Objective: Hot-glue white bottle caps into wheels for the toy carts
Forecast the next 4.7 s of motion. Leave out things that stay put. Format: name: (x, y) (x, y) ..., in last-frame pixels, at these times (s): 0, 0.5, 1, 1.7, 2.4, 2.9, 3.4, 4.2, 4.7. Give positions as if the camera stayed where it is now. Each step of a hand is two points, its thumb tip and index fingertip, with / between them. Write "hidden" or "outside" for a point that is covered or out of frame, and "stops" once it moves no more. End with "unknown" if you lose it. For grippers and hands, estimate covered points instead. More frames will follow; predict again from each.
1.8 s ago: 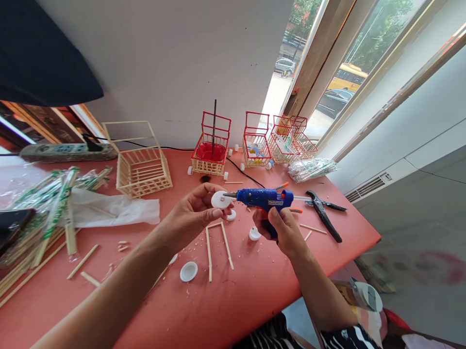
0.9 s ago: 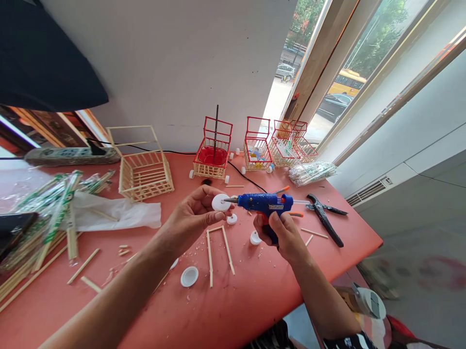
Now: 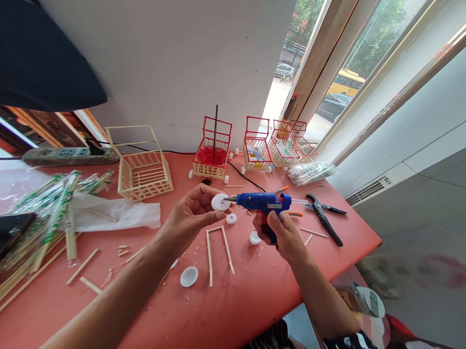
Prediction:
blue hot glue gun: (264, 203) (261, 204) (264, 207) (259, 220) (256, 225) stops
right hand: (269, 210)/(259, 226) (266, 211)/(258, 227) (263, 217)/(255, 228) (252, 230)/(254, 227) (245, 234)/(251, 224) stops

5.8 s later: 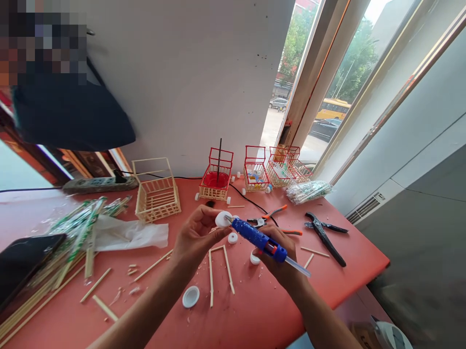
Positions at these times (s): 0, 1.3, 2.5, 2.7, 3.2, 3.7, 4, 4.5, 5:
blue hot glue gun: (258, 239) (244, 232) (244, 233) (246, 231) (246, 231) (253, 228) (248, 237) (247, 242) (247, 232)
white bottle cap: (223, 219) (205, 239) (204, 240) (208, 241) (202, 238) (214, 249) (226, 253) (226, 256) (206, 245)
left hand: (235, 227)/(221, 219) (210, 247)/(203, 233) (212, 246)/(204, 235) (214, 248)/(207, 236) (209, 245)/(201, 236) (223, 254)/(212, 247) (227, 261)/(222, 255) (228, 260)/(225, 251) (210, 248)/(204, 241)
right hand: (252, 245)/(255, 242) (249, 238)/(247, 255) (248, 238)/(249, 255) (250, 236)/(250, 254) (250, 236)/(250, 254) (237, 246)/(244, 244) (232, 254)/(236, 243) (232, 252)/(237, 247) (253, 236)/(245, 259)

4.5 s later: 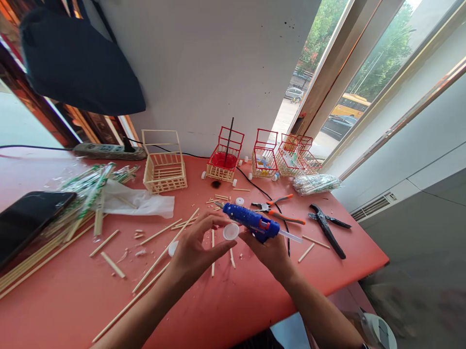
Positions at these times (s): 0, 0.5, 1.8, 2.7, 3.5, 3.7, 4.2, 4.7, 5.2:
blue hot glue gun: (252, 222) (254, 211) (244, 217) (244, 218) stops
white bottle cap: (231, 232) (212, 219) stops
left hand: (233, 236)/(230, 227) (216, 223)/(210, 216) (209, 218)/(210, 218) stops
right hand: (237, 229)/(241, 226) (261, 215)/(249, 238) (247, 223)/(247, 243) (243, 225)/(248, 242) stops

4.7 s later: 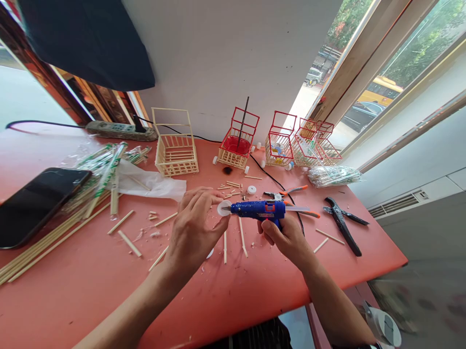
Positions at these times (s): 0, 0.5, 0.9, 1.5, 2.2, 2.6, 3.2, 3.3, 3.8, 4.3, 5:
blue hot glue gun: (258, 210) (258, 212) (268, 207) (271, 206) (273, 204) (270, 205) (270, 205) (272, 205) (278, 205) (275, 207) (274, 206)
left hand: (225, 207)/(225, 205) (225, 207)/(226, 205) (225, 208)/(224, 204) (221, 203)/(225, 203) (227, 214)/(226, 199) (230, 215)/(221, 197) stops
right hand: (259, 218)/(262, 234) (258, 220)/(264, 235) (271, 217)/(268, 231) (276, 214)/(266, 231) (282, 206)/(268, 228) (279, 206)/(267, 229) (279, 207)/(268, 229) (280, 206)/(268, 227) (284, 214)/(272, 232) (280, 217)/(278, 236) (278, 218)/(279, 235)

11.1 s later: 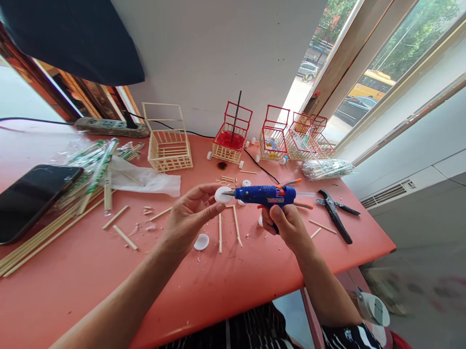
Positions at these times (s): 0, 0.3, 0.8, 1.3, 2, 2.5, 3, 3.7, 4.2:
blue hot glue gun: (266, 196) (267, 195) (267, 196) (267, 195) (265, 194) (271, 193) (307, 182) (385, 187) (380, 183)
white bottle cap: (224, 195) (223, 194) (218, 191) (222, 193) (222, 193) (219, 191) (210, 186) (185, 148) (218, 161)
left hand: (229, 202)/(223, 188) (229, 202)/(223, 188) (224, 198)/(217, 184) (227, 201)/(219, 187) (226, 201)/(218, 186) (225, 198)/(217, 185) (213, 194)/(205, 182) (189, 151)/(177, 142) (223, 166)/(214, 159)
right hand: (271, 204)/(277, 223) (273, 202)/(278, 220) (273, 203)/(277, 223) (273, 203)/(274, 223) (271, 199)/(273, 221) (276, 199)/(276, 220) (321, 187)/(296, 205) (416, 188)/(370, 197) (406, 185)/(360, 195)

